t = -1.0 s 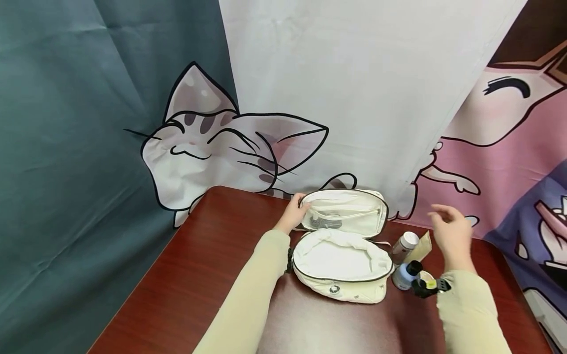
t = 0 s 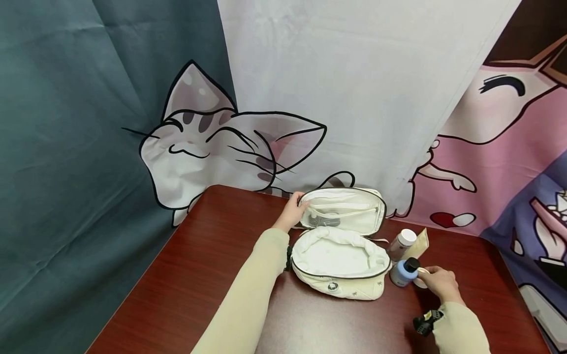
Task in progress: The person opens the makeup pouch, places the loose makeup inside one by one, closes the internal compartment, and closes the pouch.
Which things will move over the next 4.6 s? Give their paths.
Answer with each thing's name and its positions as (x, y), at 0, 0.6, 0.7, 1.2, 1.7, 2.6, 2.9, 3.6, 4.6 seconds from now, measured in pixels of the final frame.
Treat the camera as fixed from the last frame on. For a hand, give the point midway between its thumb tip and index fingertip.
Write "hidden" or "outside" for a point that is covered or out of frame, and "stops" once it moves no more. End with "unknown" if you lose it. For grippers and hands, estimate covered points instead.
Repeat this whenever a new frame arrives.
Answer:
small round powder compact: (423, 278) (426, 276) (432, 270) (436, 227) (403, 210) (344, 207) (349, 214) hidden (346, 223)
right hand: (423, 272) (427, 270) (435, 265) (443, 221) (409, 204) (348, 207) (350, 214) (348, 220) (390, 213)

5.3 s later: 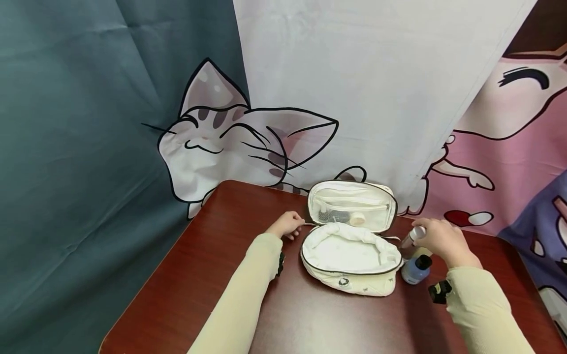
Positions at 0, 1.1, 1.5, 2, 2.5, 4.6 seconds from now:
clear bottle with white cap: (411, 241) (380, 221) (350, 234) (342, 239) stops
pale yellow cosmetic tube: (423, 252) (423, 252) (423, 252) (423, 252) (423, 252) (427, 238)
left hand: (303, 222) (312, 236) (313, 235) stops
right hand: (415, 236) (387, 209) (365, 219) (357, 236) (362, 249) (437, 219)

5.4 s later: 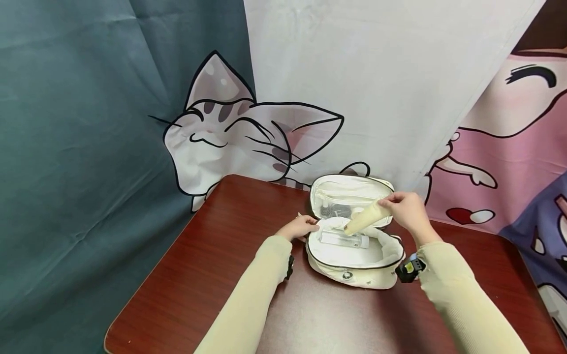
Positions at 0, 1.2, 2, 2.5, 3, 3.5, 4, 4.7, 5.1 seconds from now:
pale yellow cosmetic tube: (367, 218) (345, 250) stops
blue bottle with black cap: (414, 263) (414, 263) (414, 263) (417, 264) (406, 244) (397, 226) (370, 247) (343, 256) (338, 257)
right hand: (383, 203) (373, 249) (388, 243) (422, 260) unknown

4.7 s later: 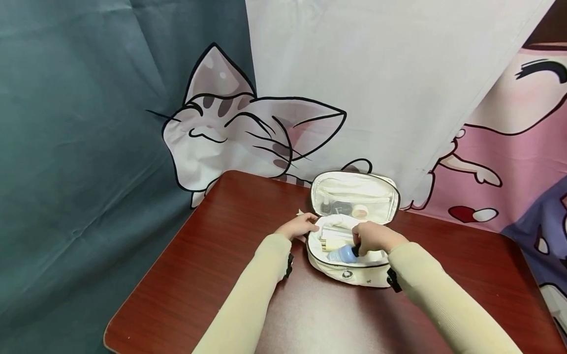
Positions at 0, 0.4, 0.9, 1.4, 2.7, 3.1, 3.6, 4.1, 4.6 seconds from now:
left hand: (319, 224) (320, 224) (319, 224) (322, 211) (393, 214) (386, 211) (382, 211) (368, 208) (355, 206)
right hand: (360, 251) (359, 257) (367, 240) (403, 203) (398, 207) (397, 206) (396, 208) (394, 211) (394, 213)

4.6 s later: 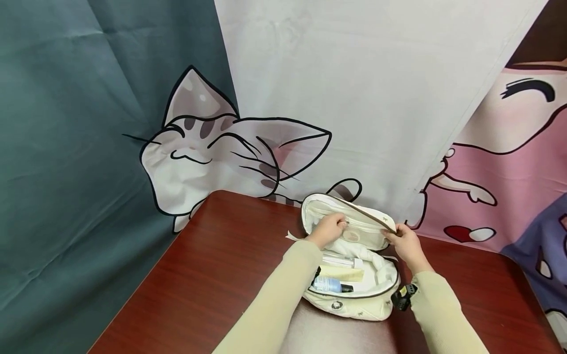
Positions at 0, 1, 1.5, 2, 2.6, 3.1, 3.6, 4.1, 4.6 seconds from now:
cream makeup pouch with brown handle: (350, 261) (349, 260) (348, 260) (348, 261) (348, 264) (349, 266) (346, 276) (343, 278) (342, 279)
left hand: (344, 226) (319, 220) (310, 217) (304, 214) (298, 216) (302, 223) (296, 258) (299, 254) (318, 230)
right hand: (386, 234) (388, 235) (389, 236) (389, 237) (390, 245) (392, 239) (399, 273) (392, 288) (386, 253)

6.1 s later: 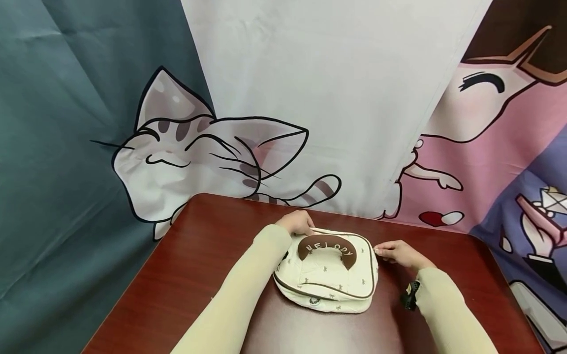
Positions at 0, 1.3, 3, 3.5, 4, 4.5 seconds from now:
cream makeup pouch with brown handle: (326, 269) (325, 265) (323, 264) (324, 255) stops
left hand: (314, 235) (312, 226) (307, 306) (317, 285) (303, 280) (274, 262)
right hand: (375, 253) (359, 310) (339, 284) (333, 266) (332, 269) (336, 274)

